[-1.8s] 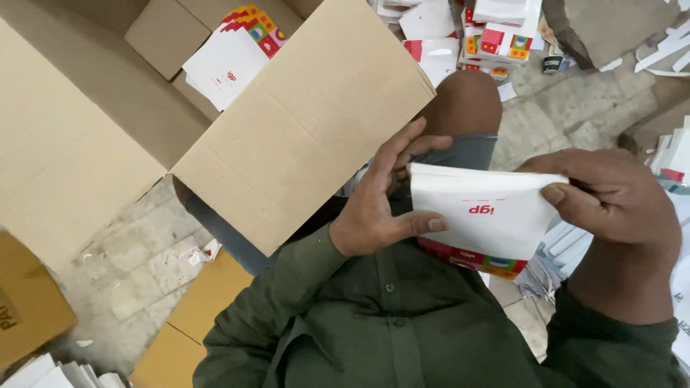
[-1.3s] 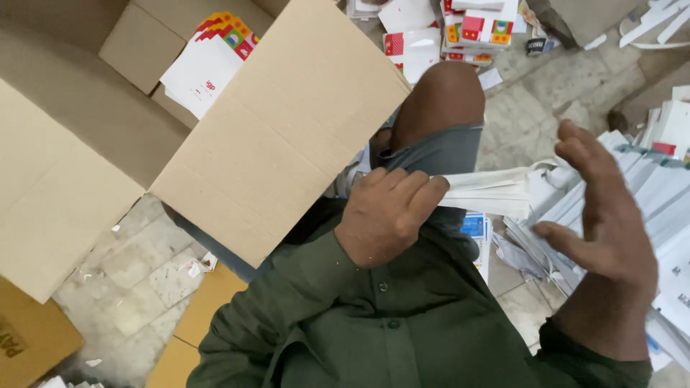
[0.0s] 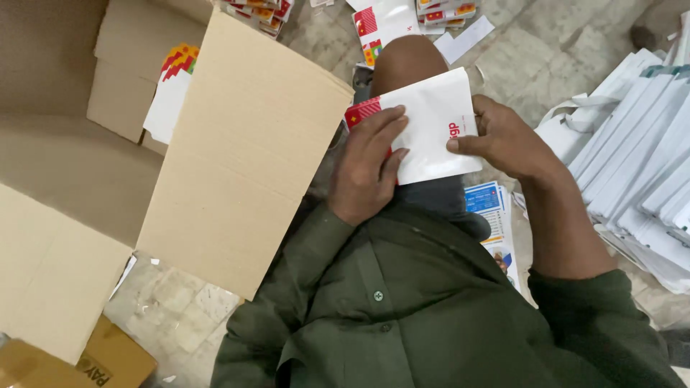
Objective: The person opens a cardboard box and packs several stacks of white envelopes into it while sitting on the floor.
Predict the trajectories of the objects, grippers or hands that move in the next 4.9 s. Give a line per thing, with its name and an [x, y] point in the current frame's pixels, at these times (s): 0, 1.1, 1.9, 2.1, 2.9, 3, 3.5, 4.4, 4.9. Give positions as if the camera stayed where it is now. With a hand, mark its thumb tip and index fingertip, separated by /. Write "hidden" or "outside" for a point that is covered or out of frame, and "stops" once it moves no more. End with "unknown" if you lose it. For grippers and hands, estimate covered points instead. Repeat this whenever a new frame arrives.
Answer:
stack of white envelopes with red patterned edge: [418, 129] [437, 121] [426, 120] [424, 124] [427, 119] stops
left hand: [403, 150]/[400, 115] [436, 145]/[440, 112] [446, 154]/[425, 105] [446, 147]/[424, 108] [431, 141]/[401, 94] [428, 137]/[409, 98] [450, 141]/[427, 109] [452, 138]/[425, 89] [448, 140]/[425, 94]
right hand: [451, 145]/[447, 112] [443, 171]/[473, 175] [464, 189]/[465, 186] [465, 189]/[463, 185] [457, 182]/[464, 182] [467, 184]/[465, 181] [463, 184]/[460, 179] stops

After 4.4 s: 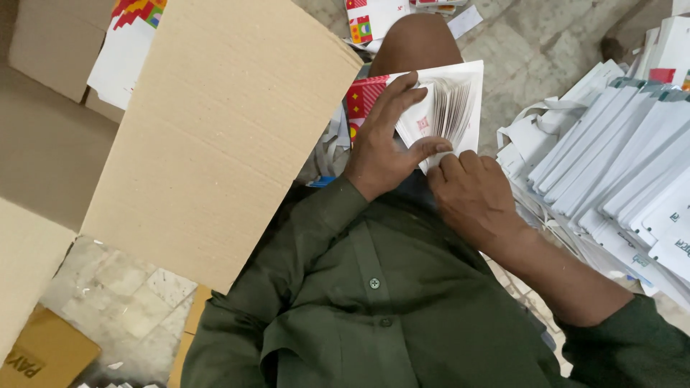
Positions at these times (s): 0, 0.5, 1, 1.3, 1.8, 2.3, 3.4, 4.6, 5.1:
left hand: [444, 142]/[423, 90] [440, 144]/[421, 94] [438, 142]/[423, 95] [433, 137]/[420, 92] [424, 132]/[431, 101] [439, 141]/[423, 103] [425, 132]/[429, 103] [429, 127]/[427, 92] [442, 136]/[427, 104]
right hand: [444, 187]/[443, 180] [444, 189]/[444, 184] [434, 185]/[445, 184] [429, 194]/[457, 184] [451, 180]/[454, 181] [458, 186]/[454, 181] [456, 187]/[450, 179] [450, 186]/[445, 180] [449, 185]/[444, 181]

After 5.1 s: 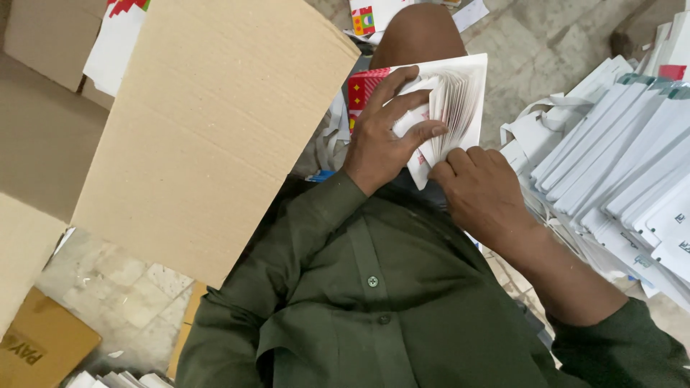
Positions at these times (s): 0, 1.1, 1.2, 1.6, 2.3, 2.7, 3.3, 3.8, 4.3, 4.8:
left hand: [444, 132]/[429, 98] [436, 126]/[425, 81] [436, 124]/[429, 81] [444, 130]/[434, 97] [443, 130]/[432, 98] [438, 126]/[429, 101] [439, 128]/[441, 96] [428, 125]/[445, 93] [447, 133]/[435, 98] [441, 128]/[430, 100]
right hand: [450, 182]/[444, 178] [441, 177]/[463, 175] [447, 172]/[465, 176] [453, 186]/[450, 180] [455, 186]/[448, 181] [448, 182]/[445, 178] [442, 187]/[460, 183] [457, 184]/[451, 179] [456, 185]/[445, 179] [441, 180]/[451, 180]

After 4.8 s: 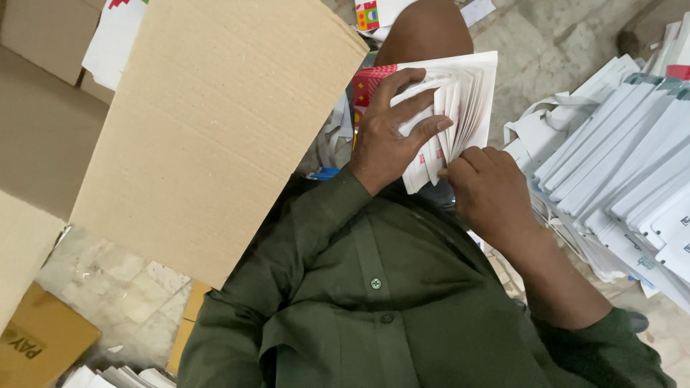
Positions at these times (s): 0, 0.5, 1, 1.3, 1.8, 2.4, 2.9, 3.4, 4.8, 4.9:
left hand: [446, 124]/[435, 95] [443, 122]/[434, 95] [441, 124]/[424, 77] [434, 123]/[453, 94] [452, 132]/[439, 96] [444, 125]/[436, 81] [450, 131]/[442, 94] [448, 131]/[435, 97] [449, 130]/[442, 95] [448, 130]/[440, 94]
right hand: [444, 176]/[453, 177] [442, 176]/[463, 181] [445, 180]/[468, 178] [452, 174]/[468, 176] [463, 185]/[454, 178] [442, 183]/[462, 181] [457, 182]/[449, 178] [459, 182]/[450, 178] [449, 190]/[447, 183] [444, 188]/[452, 184]

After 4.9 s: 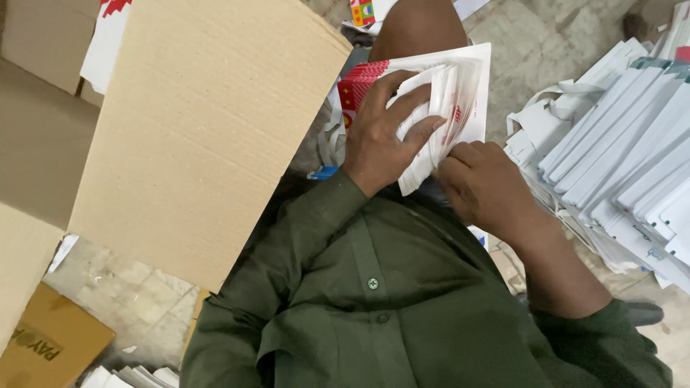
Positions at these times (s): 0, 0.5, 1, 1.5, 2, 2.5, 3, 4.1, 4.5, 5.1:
left hand: [438, 123]/[428, 88] [431, 121]/[416, 78] [430, 122]/[413, 64] [433, 122]/[430, 80] [446, 128]/[423, 82] [438, 123]/[420, 81] [428, 122]/[437, 78] [440, 124]/[429, 74] [435, 126]/[442, 87] [447, 131]/[440, 91]
right hand: [439, 182]/[446, 177] [469, 149]/[495, 146] [451, 160]/[479, 170] [445, 166]/[461, 170] [439, 170]/[457, 172] [438, 172]/[456, 169] [449, 161]/[462, 166] [448, 169]/[468, 166] [461, 169]/[452, 169] [456, 176]/[449, 172]

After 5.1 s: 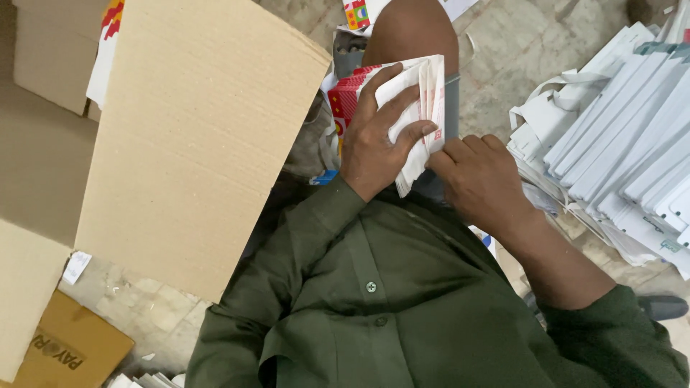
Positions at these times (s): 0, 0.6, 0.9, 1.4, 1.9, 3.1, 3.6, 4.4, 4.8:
stack of white envelopes with red patterned edge: [394, 117] [394, 117] [394, 116] [393, 118] [391, 118] [399, 146] [405, 147] [403, 158] [408, 160]
left hand: [431, 127]/[419, 88] [427, 124]/[419, 88] [428, 123]/[420, 90] [422, 122]/[419, 92] [421, 123]/[410, 82] [406, 145]/[378, 94] [408, 153]/[365, 97] [402, 171]/[367, 144] [392, 174]/[359, 151]
right hand: [447, 172]/[439, 168] [446, 173]/[435, 169] [443, 175]/[437, 169] [442, 175]/[439, 170] [431, 173]/[437, 166] [423, 193]/[440, 146] [428, 186]/[439, 149] [429, 187]/[438, 150] [435, 184]/[451, 141]

